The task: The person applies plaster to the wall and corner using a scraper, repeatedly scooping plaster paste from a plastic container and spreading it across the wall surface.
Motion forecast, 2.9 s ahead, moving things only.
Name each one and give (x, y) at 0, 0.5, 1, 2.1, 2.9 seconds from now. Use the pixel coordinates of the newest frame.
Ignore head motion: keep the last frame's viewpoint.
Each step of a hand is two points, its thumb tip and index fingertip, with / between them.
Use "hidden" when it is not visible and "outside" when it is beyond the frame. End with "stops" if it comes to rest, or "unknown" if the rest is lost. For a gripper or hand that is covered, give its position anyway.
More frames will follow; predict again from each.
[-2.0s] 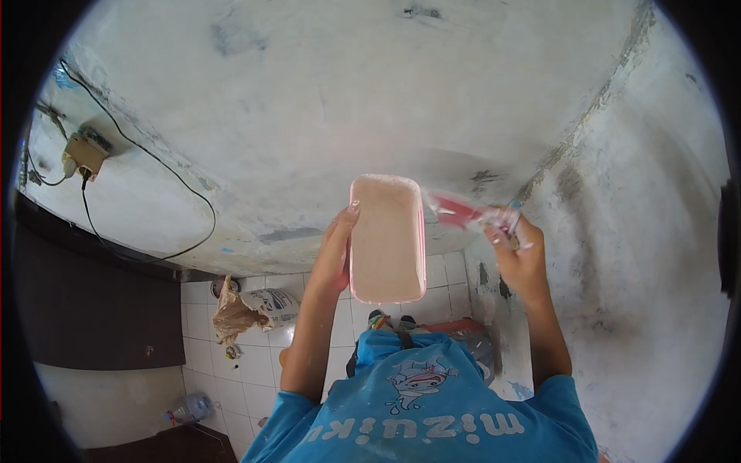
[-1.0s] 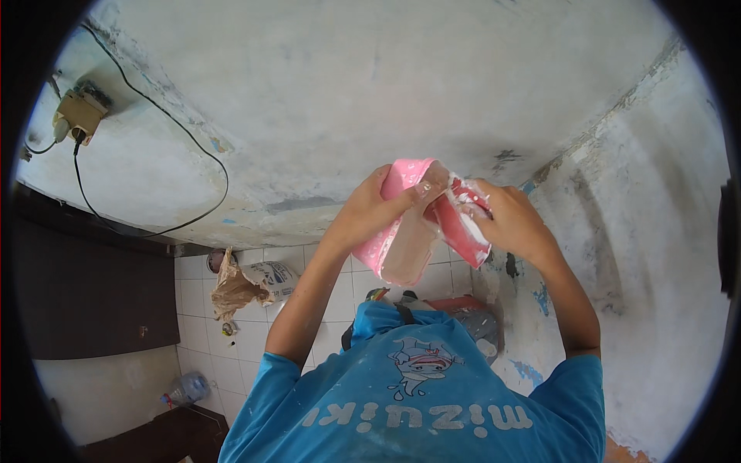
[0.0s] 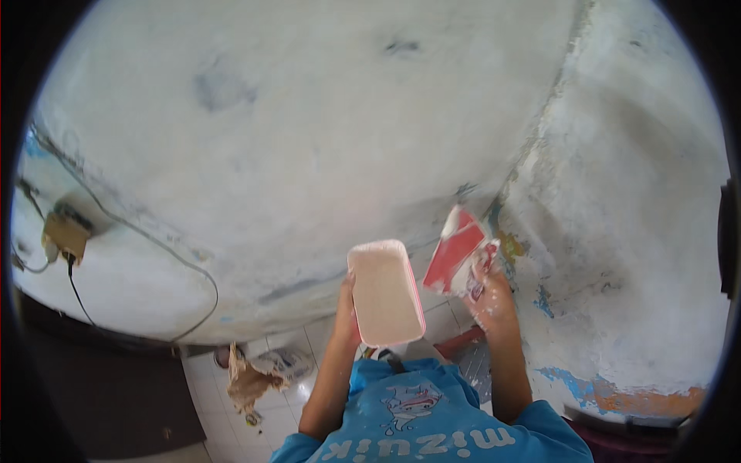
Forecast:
pink plastic container: (386, 293) (407, 280) (405, 283) (398, 281) (398, 286)
red plaster scraper: (460, 252) (510, 76) (508, 52) (469, 79) (502, 100)
left hand: (351, 272)/(377, 266) (368, 262)/(394, 253) (366, 271)/(386, 260) (359, 272)/(378, 261) (359, 274)/(378, 264)
right hand: (476, 260)/(473, 241) (515, 107)/(517, 77) (510, 96)/(513, 61) (486, 111)/(471, 77) (506, 140)/(502, 105)

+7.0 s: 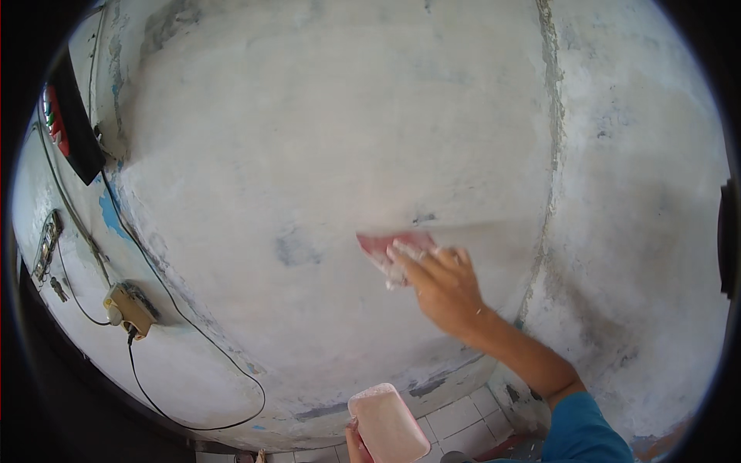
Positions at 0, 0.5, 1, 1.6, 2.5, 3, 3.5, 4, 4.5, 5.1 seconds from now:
pink plastic container: hidden (386, 427) (409, 410) (441, 381) (444, 387) (420, 408) (400, 407) (420, 411) (441, 394) (447, 392)
red plaster scraper: (394, 252) (457, 164) (448, 166) (492, 349) (517, 373) (466, 396) (424, 440) (469, 417) (548, 242) (542, 193)
right hand: (421, 268)/(401, 243) (474, 184)/(459, 158) (465, 192)/(449, 166) (503, 340)/(496, 337) (536, 377)/(527, 368) (471, 379)/(469, 365) (426, 425)/(424, 416) (480, 410)/(476, 398) (551, 256)/(551, 246) (537, 219)/(541, 191)

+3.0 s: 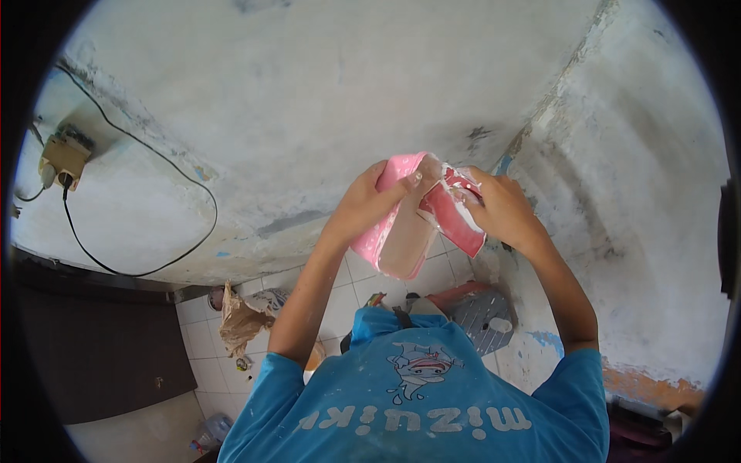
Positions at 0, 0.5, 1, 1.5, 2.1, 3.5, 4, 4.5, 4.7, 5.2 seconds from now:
pink plastic container: (399, 216) (374, 214) (395, 224) (423, 205) (429, 206) (438, 198) (442, 199) (441, 208) (438, 210) (434, 209)
red plaster scraper: (455, 213) (399, 261) (452, 242) (573, 84) (580, 36) (541, 25) (561, 26) (557, 17) (562, 44) (521, 83)
left hand: (410, 177)/(400, 170) (376, 181)/(373, 181) (370, 191)/(391, 196) (391, 172)/(413, 175) (398, 178)/(412, 179) (405, 171)/(421, 171) (413, 170)/(428, 171) (411, 176)/(427, 177) (406, 183)/(422, 185) (405, 181)/(419, 183)
right hand: (464, 192)/(464, 175) (404, 240)/(402, 230) (466, 236)/(462, 221) (573, 98)/(574, 90) (567, 56)/(580, 34) (562, 51)/(560, 22) (571, 46)/(572, 21) (569, 41)/(565, 15) (569, 74)/(571, 47) (528, 107)/(537, 80)

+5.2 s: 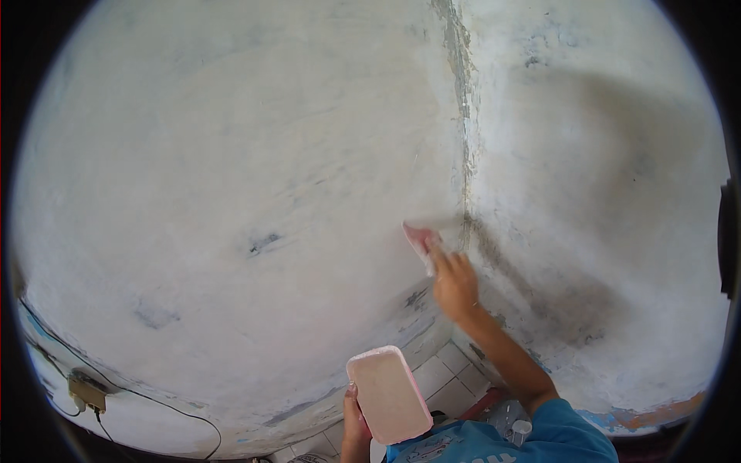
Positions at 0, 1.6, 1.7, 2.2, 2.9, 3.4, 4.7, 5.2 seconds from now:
pink plastic container: (389, 395) (378, 399) (373, 403) (346, 431) (344, 449) hidden hidden (361, 462)
red plaster scraper: (423, 243) (426, 266) (427, 224) (401, 284) (383, 276) (384, 297) (391, 274) (372, 277)
left hand: (352, 385)/(370, 374) (340, 391)/(360, 379) (336, 394)/(357, 383) (307, 427)/(327, 412) (306, 445)/(324, 430) unknown
right hand: (440, 261)/(435, 232) (439, 281)/(430, 260) (433, 255)/(428, 226) (412, 297)/(400, 278) (388, 301)/(382, 278) (388, 319)/(382, 299) (391, 295)/(389, 274) (379, 299)/(369, 279)

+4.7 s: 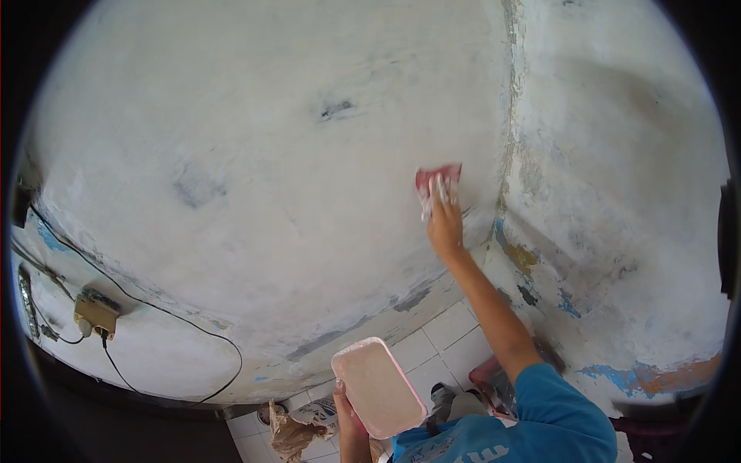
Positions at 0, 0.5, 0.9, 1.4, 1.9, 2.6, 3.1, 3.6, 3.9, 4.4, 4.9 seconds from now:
pink plastic container: hidden (395, 390) (394, 380) (426, 382) (441, 390) (440, 403) (393, 424) (344, 430) (330, 425) (329, 417) (341, 407)
red plaster scraper: (438, 185) (420, 186) (437, 280) (499, 351) (457, 376) (439, 395) (387, 421) (343, 424) (328, 448) (336, 417) (325, 423)
right hand: (437, 208)/(436, 184) (425, 210)/(418, 187) (449, 282)/(443, 276) (504, 337)/(506, 329) (475, 384)/(462, 369) (453, 396)/(434, 383) (407, 429)/(388, 421) (354, 427)/(337, 416) (339, 448)/(322, 439) (349, 423)/(332, 410) (332, 427)/(324, 412)

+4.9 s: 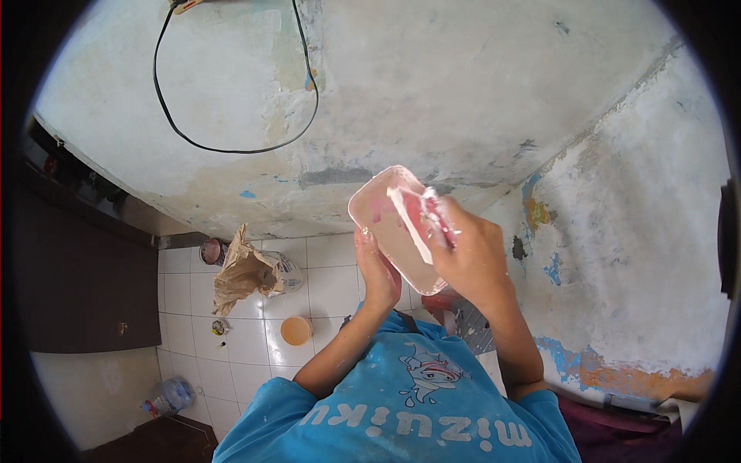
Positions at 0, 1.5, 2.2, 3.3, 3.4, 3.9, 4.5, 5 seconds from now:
pink plastic container: (398, 228) (413, 259) (428, 246) (463, 216) (460, 216) (459, 216) (447, 238) (404, 293)
red plaster scraper: (421, 220) (499, 242) (513, 218) (552, 128) (537, 117) (549, 120) (516, 117) (538, 109)
left hand: (369, 229)/(373, 208) (379, 237)/(391, 224) (400, 219)/(416, 219) (443, 190)/(446, 189) (439, 190)/(442, 188) (435, 192)/(440, 187) (421, 218)/(430, 212) (372, 283)/(380, 272)
right hand: (429, 226)/(430, 204) (515, 234)/(514, 225) (523, 228)/(524, 221) (541, 135)/(549, 131) (523, 128)/(539, 119) (536, 133)/(553, 122) (512, 136)/(515, 115) (524, 127)/(532, 107)

